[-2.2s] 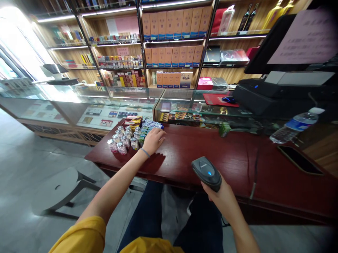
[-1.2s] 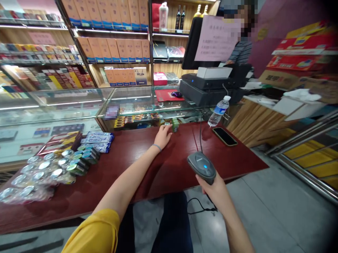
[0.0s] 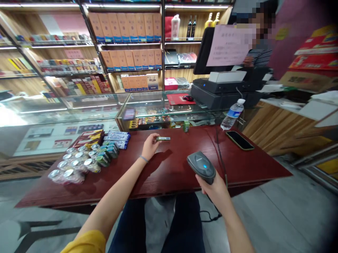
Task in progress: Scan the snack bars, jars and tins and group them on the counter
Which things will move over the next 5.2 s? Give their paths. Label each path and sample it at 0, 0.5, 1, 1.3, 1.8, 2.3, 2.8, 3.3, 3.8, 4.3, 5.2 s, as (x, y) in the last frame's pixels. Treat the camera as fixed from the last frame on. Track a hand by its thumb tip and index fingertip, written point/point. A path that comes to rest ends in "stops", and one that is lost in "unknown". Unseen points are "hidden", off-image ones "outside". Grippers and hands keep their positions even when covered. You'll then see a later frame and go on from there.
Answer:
gray handheld barcode scanner: (201, 166) (165, 179) (162, 184) (166, 184) (163, 184) (165, 184) (164, 184) (166, 182) (192, 170) (211, 165) (203, 166)
small green tin: (163, 138) (136, 150) (136, 149) (133, 153) (107, 154) (112, 156) stops
small green tin: (186, 126) (186, 126) (186, 126) (186, 126) (186, 126) (186, 126) (186, 126) (186, 126) (186, 126) (186, 126) (176, 134)
left hand: (161, 142)/(159, 137) (133, 155)/(131, 151) (132, 155)/(131, 151) (129, 157)/(129, 152) (105, 158)/(109, 150) (109, 159)/(110, 156) (108, 158)/(110, 156) (110, 157)/(110, 153) (153, 139)/(156, 134) (184, 131)/(186, 122) (174, 136)/(174, 130)
right hand: (197, 175)/(200, 171) (163, 191)/(166, 182) (160, 196)/(163, 187) (162, 196)/(165, 186) (159, 196)/(162, 185) (162, 196)/(166, 187) (161, 196)/(164, 186) (163, 195)/(166, 184) (188, 179)/(190, 174) (207, 172)/(208, 165) (198, 174)/(200, 168)

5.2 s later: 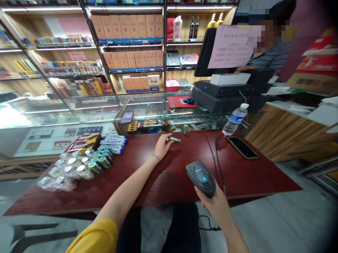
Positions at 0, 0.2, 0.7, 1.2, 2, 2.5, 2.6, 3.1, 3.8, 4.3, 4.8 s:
gray handheld barcode scanner: (201, 177) (189, 181) (157, 198) (154, 201) (154, 199) (153, 199) (153, 200) (153, 199) (182, 190) (210, 180) (213, 176)
small green tin: (174, 140) (153, 149) (129, 157) (130, 157) (100, 162) (104, 165) (105, 165) (106, 165) (106, 161) stops
left hand: (172, 141)/(172, 135) (149, 151)/(148, 147) (124, 162)/(123, 157) (124, 162)/(124, 157) (97, 166)/(97, 160) (99, 169)/(103, 164) (100, 169)/(104, 164) (102, 168)/(105, 162) (149, 153)/(151, 147) (180, 135)/(179, 127) (187, 130)/(187, 123)
right hand: (195, 186)/(198, 178) (184, 190)/(187, 182) (154, 214)/(158, 199) (153, 217)/(155, 205) (151, 215)/(154, 199) (150, 215)/(154, 202) (149, 215)/(153, 201) (150, 215)/(155, 203) (179, 203)/(181, 190) (206, 189)/(209, 182) (210, 184)/(211, 176)

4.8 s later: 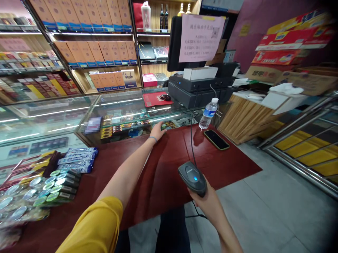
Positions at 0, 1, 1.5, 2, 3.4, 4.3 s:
gray handheld barcode scanner: (192, 178) (145, 210) (140, 223) (142, 224) (125, 234) (129, 227)
small green tin: (163, 127) (107, 170) (104, 173) (104, 177) (32, 221) (21, 232)
left hand: (166, 130)/(164, 122) (106, 176)/(101, 171) (103, 179)/(100, 175) (102, 182)/(100, 176) (36, 223)/(40, 211) (40, 224)/(38, 217)
right hand: (189, 188)/(190, 179) (141, 229)/(146, 215) (137, 245)/(139, 227) (136, 245)/(141, 222) outside/(128, 237) (120, 250)/(131, 228)

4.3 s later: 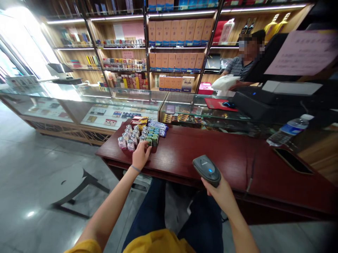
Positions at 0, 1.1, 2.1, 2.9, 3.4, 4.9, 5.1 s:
gray handheld barcode scanner: (207, 170) (211, 171) (199, 169) (201, 170) (201, 172) (253, 173) (252, 173)
small green tin: (146, 145) (142, 142) (147, 146) (174, 142) (174, 144) (224, 130) (224, 129)
left hand: (151, 147)/(149, 143) (166, 157)/(167, 156) (147, 150)/(149, 147) (170, 147)/(166, 143) (170, 148)/(166, 144) (225, 129)/(226, 126) (225, 130)/(227, 124)
right hand: (202, 177)/(205, 173) (204, 178)/(208, 176) (194, 177)/(197, 172) (199, 180)/(201, 172) (200, 183)/(200, 175) (248, 176)/(249, 173) (247, 177)/(247, 173)

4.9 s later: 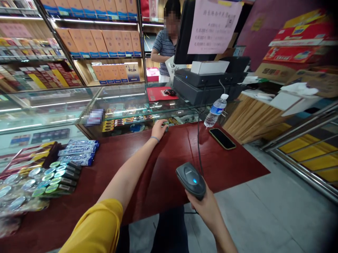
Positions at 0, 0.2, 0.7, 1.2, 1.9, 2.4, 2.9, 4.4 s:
gray handheld barcode scanner: (191, 180) (191, 179) (186, 183) (155, 194) (118, 210) (118, 213) (118, 215) (148, 210)
small green tin: (59, 190) (59, 190) (59, 190) (59, 190) (59, 190) (60, 189) (60, 199) (106, 170)
left hand: (167, 125)/(167, 121) (168, 125)/(167, 118) (160, 133)/(158, 124) (106, 172)/(107, 163) (40, 204)/(43, 187) (49, 205)/(56, 196) (48, 213)/(48, 196) (99, 177)/(98, 164)
right hand: (187, 189)/(189, 180) (186, 189)/(188, 180) (180, 193)/(183, 184) (146, 211)/(153, 200) (107, 233)/(120, 212) (107, 237)/(120, 211) (107, 239)/(120, 213) (143, 229)/(148, 211)

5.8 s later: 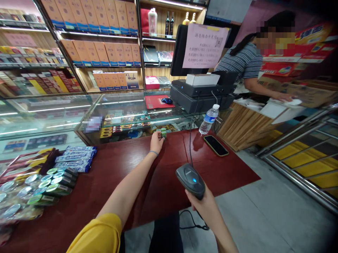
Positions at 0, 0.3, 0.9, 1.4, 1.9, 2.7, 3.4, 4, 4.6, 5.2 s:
gray handheld barcode scanner: (191, 181) (190, 179) (176, 160) (145, 164) (133, 176) (131, 179) (114, 202) (123, 196) (169, 176) (192, 171)
small green tin: (63, 182) (63, 182) (63, 182) hidden hidden (77, 191) (89, 173) (92, 174) (127, 157) (160, 144)
left hand: (163, 138)/(162, 134) (163, 138)/(162, 134) (146, 148)/(145, 141) (67, 197)/(72, 188) (49, 201)/(46, 185) (64, 206)/(67, 198) (78, 187)/(77, 179) (79, 186)/(78, 177) (124, 162)/(122, 155) (162, 148)/(160, 143)
right hand: (186, 189)/(188, 181) (185, 187)/(188, 183) (170, 169)/(176, 170) (136, 177)/(146, 175) (126, 190)/(134, 190) (123, 194)/(131, 192) (109, 223)/(115, 204) (119, 215)/(125, 201) (161, 189)/(168, 185) (187, 182)/(191, 176)

